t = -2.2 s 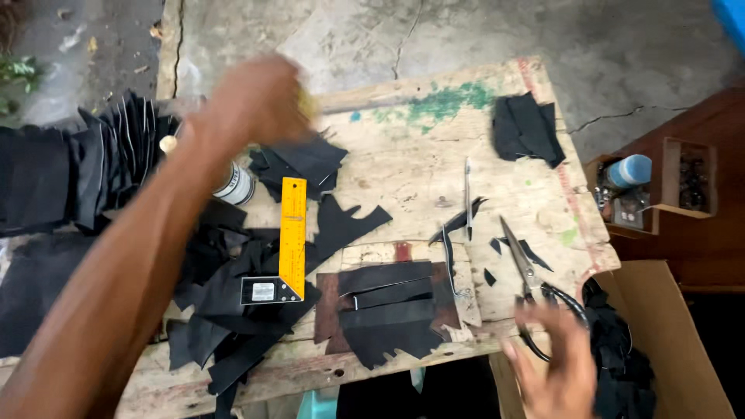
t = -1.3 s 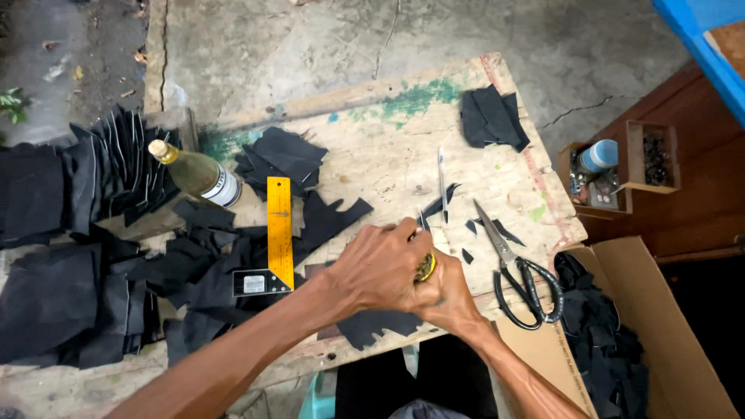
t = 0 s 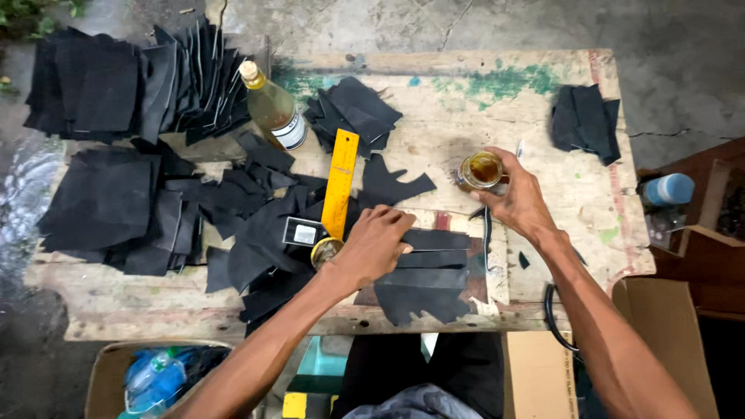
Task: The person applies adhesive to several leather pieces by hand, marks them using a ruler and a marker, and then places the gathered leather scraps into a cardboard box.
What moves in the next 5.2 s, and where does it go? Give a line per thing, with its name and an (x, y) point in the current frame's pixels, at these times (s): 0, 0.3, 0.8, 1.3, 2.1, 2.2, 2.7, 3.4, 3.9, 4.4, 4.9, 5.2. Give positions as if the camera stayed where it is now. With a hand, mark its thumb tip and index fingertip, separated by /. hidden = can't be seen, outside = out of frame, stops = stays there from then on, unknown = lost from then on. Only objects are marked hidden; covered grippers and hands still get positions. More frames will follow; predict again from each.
small glass glue jar: (480, 171) (518, 154) stops
long black leather strip: (435, 240) (435, 240) (433, 227) (405, 228) (436, 235) (439, 241) (464, 251) (464, 246) (458, 228) (455, 218) (469, 236) (457, 209)
left hand: (405, 250)/(408, 224) (397, 248)/(408, 226) (388, 241)/(410, 231) (372, 247)/(413, 231) (440, 217)/(437, 203) (447, 226)/(451, 190) (473, 262)/(471, 192) (472, 257)/(476, 185) (467, 246)/(463, 168) (466, 244)/(451, 154) (477, 261)/(470, 170) (467, 230)/(455, 156)
right hand: (475, 197)/(488, 148) (504, 202)/(474, 173) (513, 184)/(483, 171) (520, 185)/(491, 178) (498, 230)/(497, 207) (486, 234)/(492, 205) (484, 228)/(490, 186) (486, 231)/(489, 195) (477, 251)/(478, 217) (490, 260)/(486, 221) (495, 243)/(491, 193) (484, 279)/(478, 231)

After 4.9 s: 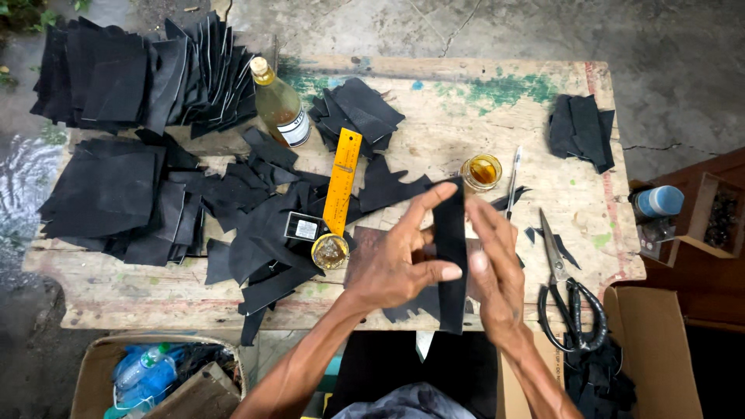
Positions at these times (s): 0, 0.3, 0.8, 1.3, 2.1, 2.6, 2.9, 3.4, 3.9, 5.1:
long black leather strip: (452, 251) (439, 227) (432, 212) (424, 205) (446, 251) (449, 262) (440, 229) (411, 182) (405, 177) (451, 101)
left hand: (459, 274)/(448, 189) (448, 246)/(434, 177) (450, 241)/(427, 165) (444, 232)/(417, 161) (454, 280)/(451, 203) (451, 294)/(457, 216) (450, 256)/(444, 185) (428, 196)/(403, 159) (425, 189)/(403, 158) (426, 98)/(432, 90)
right hand: (474, 256)/(469, 210) (467, 292)/(459, 246) (462, 294)/(459, 252) (463, 294)/(460, 261) (480, 262)/(467, 216) (484, 241)/(474, 191) (465, 289)/(455, 238) (517, 275)/(531, 239) (442, 242)/(425, 210) (473, 100)/(487, 71)

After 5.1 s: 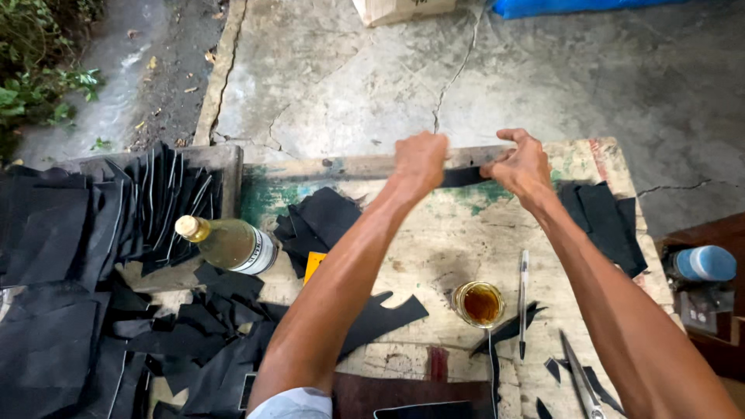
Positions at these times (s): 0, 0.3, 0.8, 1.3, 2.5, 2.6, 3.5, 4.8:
long black leather strip: (461, 177) (480, 177) (454, 173) hidden outside stops
white-edged black leather strip: (424, 411) (424, 411) (424, 411) (424, 411) outside outside outside outside
left hand: (430, 170)/(436, 161) (452, 177)/(459, 179) (415, 162)/(413, 148) (319, 226)/(317, 221) outside outside outside outside
right hand: (488, 173)/(503, 137) (488, 175)/(505, 143) (492, 171)/(514, 134) (483, 315)/(452, 313) (543, 389)/(495, 373) (550, 390)/(506, 381) outside outside

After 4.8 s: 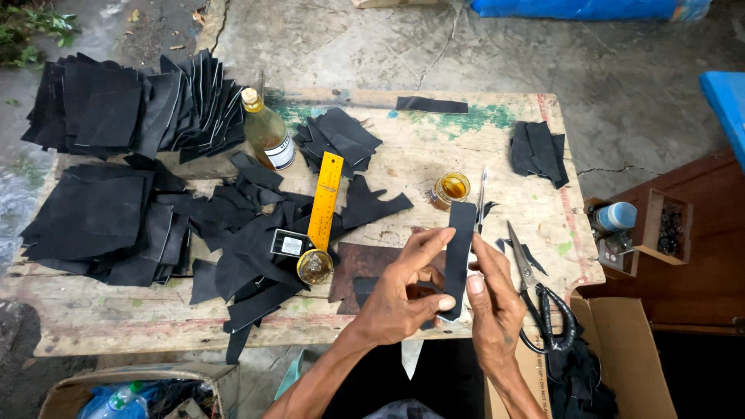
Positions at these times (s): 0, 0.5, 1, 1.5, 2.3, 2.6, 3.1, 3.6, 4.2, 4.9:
white-edged black leather strip: (456, 261) (456, 252) (456, 241) (461, 235) (451, 207) (447, 206) (439, 204) (451, 221) (423, 219) (432, 223)
left hand: (453, 305)/(453, 229) (455, 296)/(451, 221) (458, 287)/(451, 212) (464, 287)/(453, 199) (456, 258)/(437, 177) (454, 250)/(430, 170) (451, 247)/(423, 174) (455, 267)/(439, 188) (428, 259)/(411, 189) (438, 261)/(422, 190)
right hand: (472, 277)/(477, 239) (472, 278)/(473, 242) (473, 286)/(471, 258) (478, 291)/(477, 242) (472, 296)/(471, 258) (467, 293)/(465, 257) (479, 301)/(468, 267) (481, 290)/(465, 243) (483, 215)/(462, 194) (447, 264)/(447, 218)

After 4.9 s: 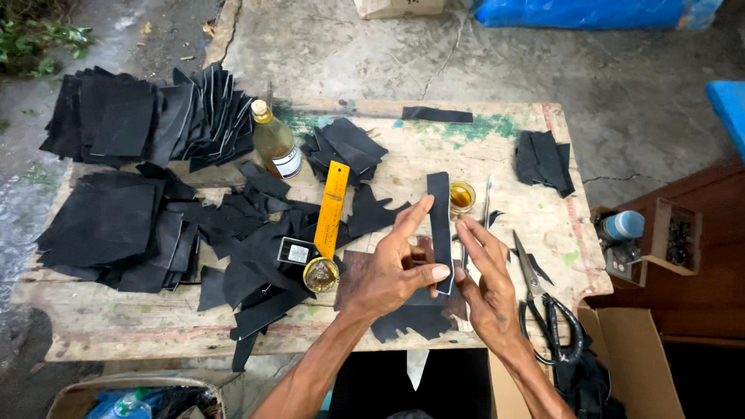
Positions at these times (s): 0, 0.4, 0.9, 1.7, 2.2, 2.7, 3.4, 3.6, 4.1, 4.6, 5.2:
white-edged black leather strip: (441, 232) (445, 235) (440, 223) (431, 212) (440, 228) (460, 271) (415, 268) (405, 272) (400, 289) (402, 288) (441, 292)
left hand: (448, 270)/(432, 199) (449, 274)/(436, 201) (449, 263)/(429, 192) (445, 251)/(417, 183) (447, 267)/(427, 194) (447, 318)/(456, 235) (378, 281)/(386, 264) (369, 278)/(377, 252) (393, 268)/(385, 227) (414, 264)/(420, 251) (443, 282)/(446, 239)
right hand: (457, 274)/(456, 227) (456, 278)/(455, 235) (467, 289)/(455, 256) (474, 308)/(453, 274) (480, 291)/(453, 267) (486, 251)/(482, 211) (490, 231)/(457, 219) (497, 227)/(469, 216) (494, 226)/(465, 213) (497, 215)/(470, 212) (466, 273)/(463, 233)

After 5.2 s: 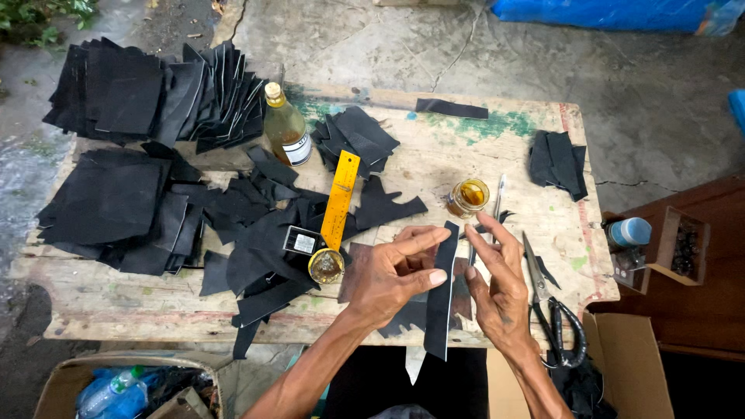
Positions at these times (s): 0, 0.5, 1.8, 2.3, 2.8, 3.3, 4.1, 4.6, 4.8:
white-edged black leather strip: (441, 291) (441, 290) (447, 281) (444, 265) (446, 255) (442, 248) (419, 257) (432, 236) (433, 236)
left hand: (444, 281)/(448, 236) (447, 279)/(450, 234) (450, 272)/(451, 219) (445, 260)/(443, 204) (450, 264)/(440, 197) (444, 255)/(434, 192) (421, 254)/(416, 226) (436, 266)/(430, 201) (436, 263)/(427, 200)
right hand: (467, 272)/(465, 231) (468, 273)/(463, 233) (466, 283)/(466, 223) (468, 294)/(456, 252) (469, 288)/(458, 251) (474, 300)/(457, 265) (497, 212)/(471, 206) (450, 287)/(450, 245) (447, 291)/(447, 250)

